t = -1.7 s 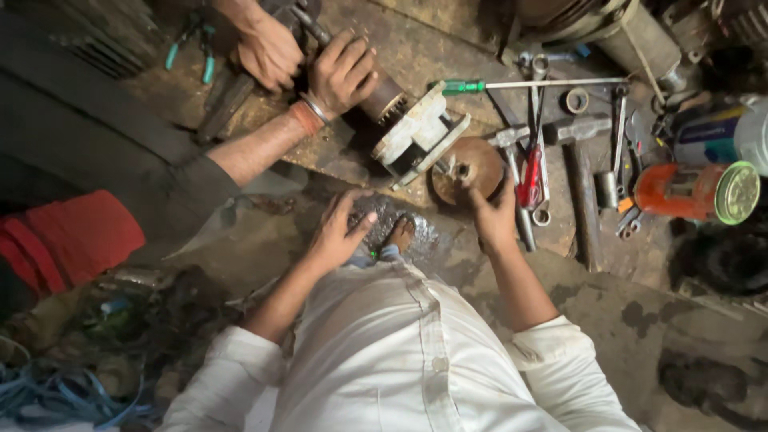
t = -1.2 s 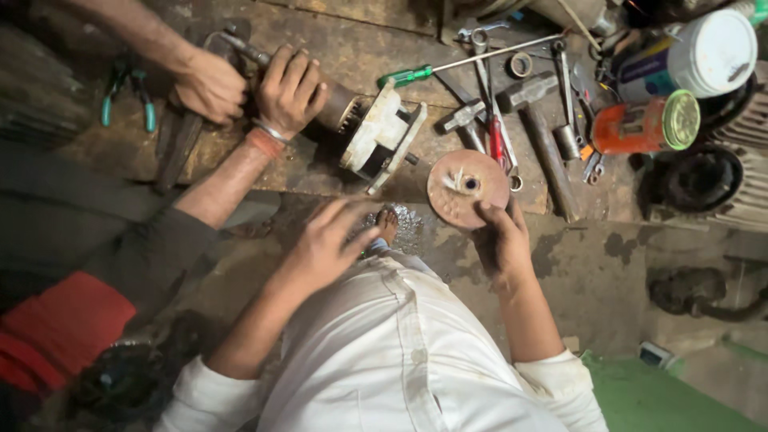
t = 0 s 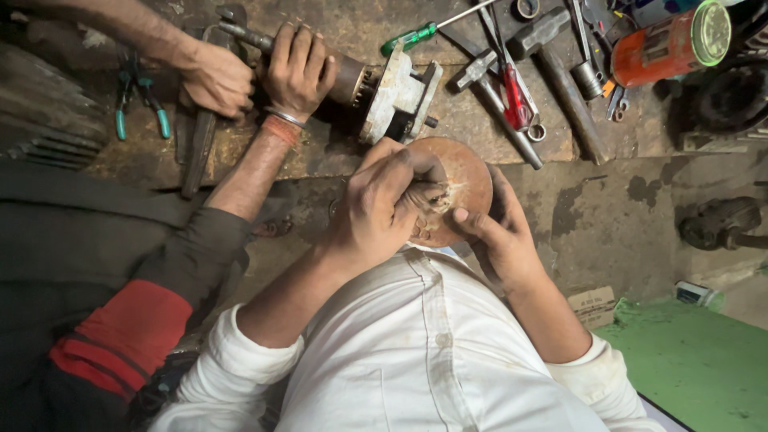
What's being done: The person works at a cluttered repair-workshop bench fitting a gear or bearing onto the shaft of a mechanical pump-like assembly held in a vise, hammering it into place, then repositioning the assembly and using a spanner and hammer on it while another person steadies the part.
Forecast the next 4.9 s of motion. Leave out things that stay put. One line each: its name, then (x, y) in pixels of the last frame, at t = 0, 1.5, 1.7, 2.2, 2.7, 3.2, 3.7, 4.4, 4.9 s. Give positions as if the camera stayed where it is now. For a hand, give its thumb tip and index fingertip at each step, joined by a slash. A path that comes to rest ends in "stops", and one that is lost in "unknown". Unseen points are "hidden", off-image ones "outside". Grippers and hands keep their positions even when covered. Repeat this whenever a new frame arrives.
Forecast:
rusty round impeller disc: (446, 192) outside outside outside outside outside hidden hidden hidden
rotor shaft with white end housing: (366, 89) (366, 89) (366, 89) (366, 89) (366, 89) (366, 89) (366, 89) (366, 89) (340, 83)
left hand: (422, 187)/(428, 174) outside outside (274, 7)/outside (299, 261)/(298, 255) (354, 220)/(344, 211) (356, 162)/(346, 162) (317, 111)/(303, 106) (322, 58)/(314, 58)
right hand: (461, 214)/(474, 161) (514, 232)/(512, 207) (520, 235)/(518, 214) (514, 97)/(483, 93) (474, 120)/(488, 86) (477, 129)/(475, 102) (473, 128)/(473, 101) (478, 126)/(482, 102) (482, 125)/(486, 102)

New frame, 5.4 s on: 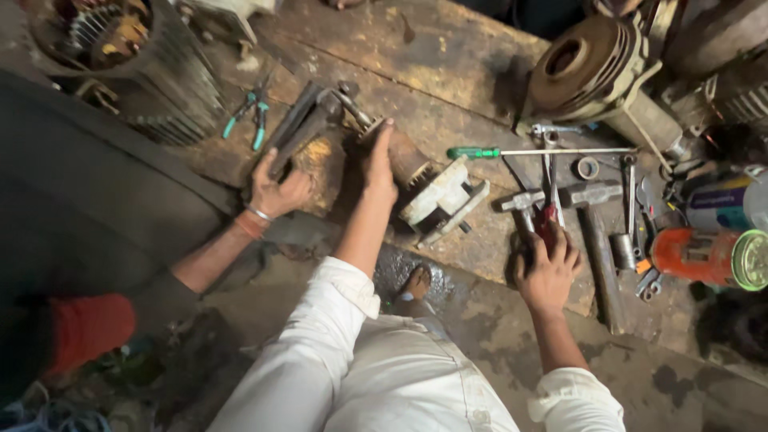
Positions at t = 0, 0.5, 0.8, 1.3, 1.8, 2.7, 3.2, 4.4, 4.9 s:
rotor shaft with white end housing: (414, 170) (418, 171) (425, 175) (439, 188) (387, 176) (444, 162) (444, 162) hidden hidden
pump rotor assembly with stacked rusty impellers: (610, 86) (610, 86) (610, 86) (610, 86) (610, 86) (610, 86) (610, 86) (593, 112) (527, 131)
left hand: (389, 121)/(393, 124) (369, 128)/(388, 120) (401, 122)/(389, 118) (402, 129)/(372, 115) (384, 138)/(345, 105) (404, 189)/(360, 158) (501, 105)/(494, 90) (615, 112)/(614, 91) (550, 121)/(533, 105)
right hand: (520, 254)/(532, 236) (514, 257)/(526, 236) (512, 255)/(525, 234) (511, 255)/(524, 233) (514, 252)/(526, 231) (509, 254)/(524, 233) (503, 257)/(518, 235) (509, 266)/(521, 249) (510, 264)/(521, 247)

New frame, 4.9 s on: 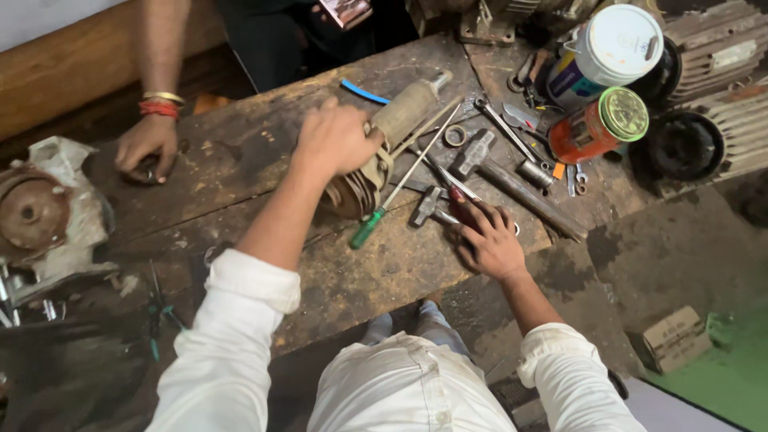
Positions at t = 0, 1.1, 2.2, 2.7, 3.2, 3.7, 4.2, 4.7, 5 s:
pump rotor assembly with stacked rusty impellers: (374, 154) (312, 216) (299, 240) (299, 233) (306, 222) (305, 232) (301, 241) stops
red-handled screwdriver: (455, 194) (455, 194) (455, 194) (455, 194) (455, 194) (455, 194) (455, 194) (457, 209) (488, 209)
left hand: (383, 135)/(363, 128) (304, 188)/(288, 192) (248, 243)/(244, 233) (267, 246)/(267, 206) (287, 221)/(290, 206) (290, 217)/(292, 198) (281, 297)/(251, 270) (358, 337)/(341, 327) (436, 271)/(435, 252)
right hand: (459, 246)/(455, 227) (451, 240)/(447, 216) (452, 233)/(439, 215) (452, 229)/(446, 205) (454, 229)/(453, 206) (456, 230)/(458, 210) (453, 232)/(458, 210) (454, 239)/(454, 220) (485, 210)/(475, 192)

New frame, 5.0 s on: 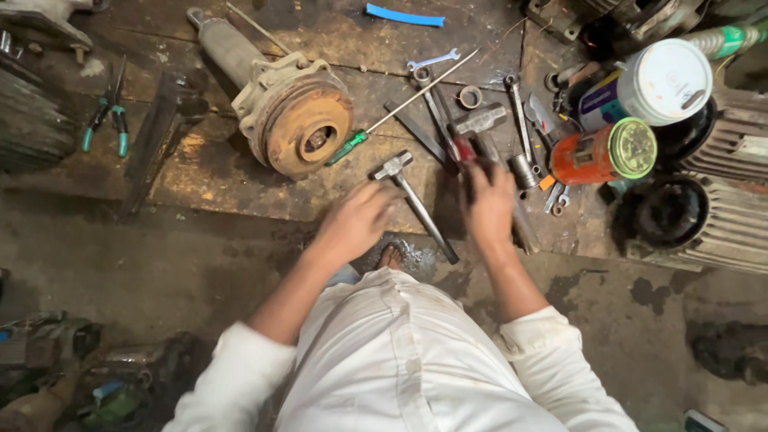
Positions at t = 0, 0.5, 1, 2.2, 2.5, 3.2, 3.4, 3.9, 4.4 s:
small metal-handled hammer: (413, 198) (418, 205) (422, 208) (482, 216) (472, 223) (491, 212) (530, 218) (588, 228) (533, 240)
dark flat steel chisel: (416, 132) (412, 143) (412, 153) (361, 164) (358, 187) (379, 182) (410, 157) (387, 153) (384, 146)
red-handled screwdriver: (461, 146) (483, 157) (483, 157) (483, 157) (483, 157) (483, 157) (483, 157) (448, 154) (443, 158)
long green-handled screwdriver: (394, 112) (394, 112) (394, 112) (386, 110) (389, 135) (407, 127) (415, 111) (407, 99) (407, 99)
left hand: (389, 210)/(398, 193) (438, 156)/(443, 149) (410, 158)/(416, 148) (373, 163)/(368, 147) (363, 180)/(369, 167) (393, 183)/(389, 159) (421, 168)/(409, 149) (418, 158)/(407, 145) (435, 145)/(418, 150)
right hand: (466, 187)/(465, 164) (447, 236)/(455, 211) (441, 237)/(445, 217) (489, 261)/(488, 251) (484, 267)/(485, 253) (502, 261)/(503, 247) (528, 263)/(531, 250) (550, 235)/(553, 212) (560, 253)/(552, 228)

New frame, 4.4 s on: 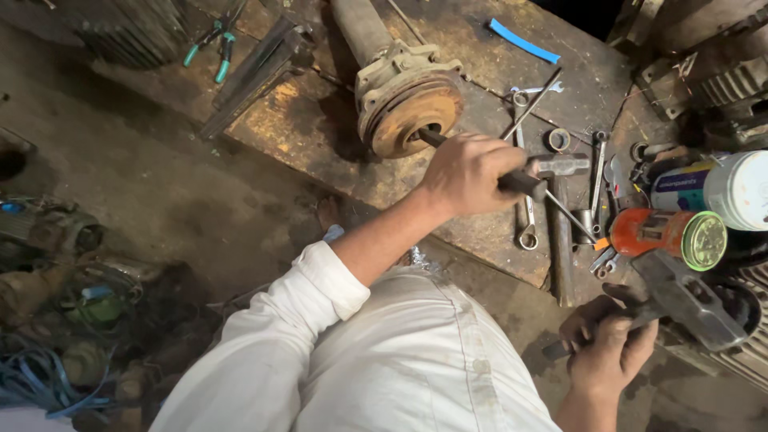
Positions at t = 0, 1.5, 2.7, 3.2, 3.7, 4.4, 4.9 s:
small metal-handled hammer: (654, 310) (627, 287) (630, 281) (642, 265) (652, 251) (632, 270) (671, 288)
dark flat steel chisel: (482, 162) (484, 160) (484, 160) (483, 155) (483, 154) (484, 143) (482, 147)
left hand: (534, 178)/(513, 177) (544, 164)/(517, 168) (532, 165)/(522, 160) (528, 162)/(511, 155) (532, 175)/(521, 153) (529, 154)/(521, 139) (529, 153)/(518, 142)
right hand: (621, 321)/(614, 293) (597, 304)/(590, 270) (594, 296)/(594, 263) (678, 290)/(682, 266) (620, 271)/(616, 260) (609, 282)/(594, 268) (657, 282)/(670, 255)

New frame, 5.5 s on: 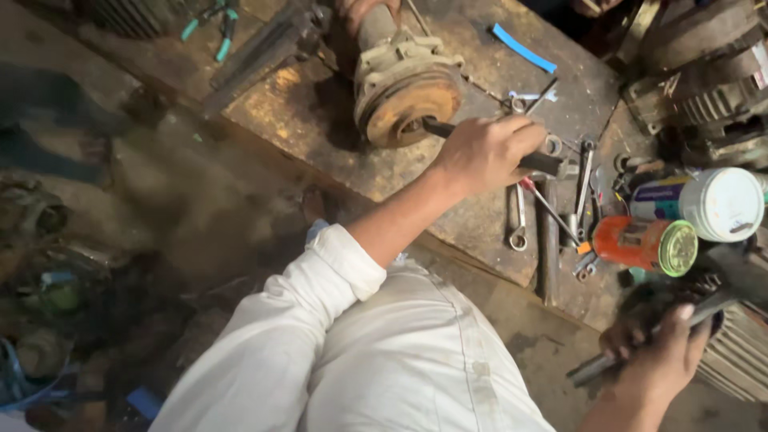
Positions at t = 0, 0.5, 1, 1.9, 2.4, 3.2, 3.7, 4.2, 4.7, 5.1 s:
small metal-handled hammer: (696, 312) (633, 274) (646, 274) (579, 219) (558, 219) (736, 257) (550, 235) (590, 259) (600, 259) (593, 253)
dark flat steel chisel: (492, 146) (480, 142) (480, 151) (478, 146) (475, 144) (472, 138) (473, 142) (471, 138) stops
left hand: (530, 159)/(529, 143) (522, 154)/(517, 138) (534, 169)/(513, 154) (519, 160)/(513, 144) (517, 159)/(513, 140) (516, 151)/(516, 128) (515, 153)/(512, 132) (513, 150)/(514, 126) stops
right hand: (680, 305)/(673, 302) (607, 288)/(595, 277) (615, 290)/(607, 268) (565, 242)/(563, 232) (540, 246)/(541, 239) (640, 281)/(633, 269) (546, 252)/(542, 246) (577, 275)/(561, 274) (584, 277)/(568, 267) (578, 271)/(564, 262)

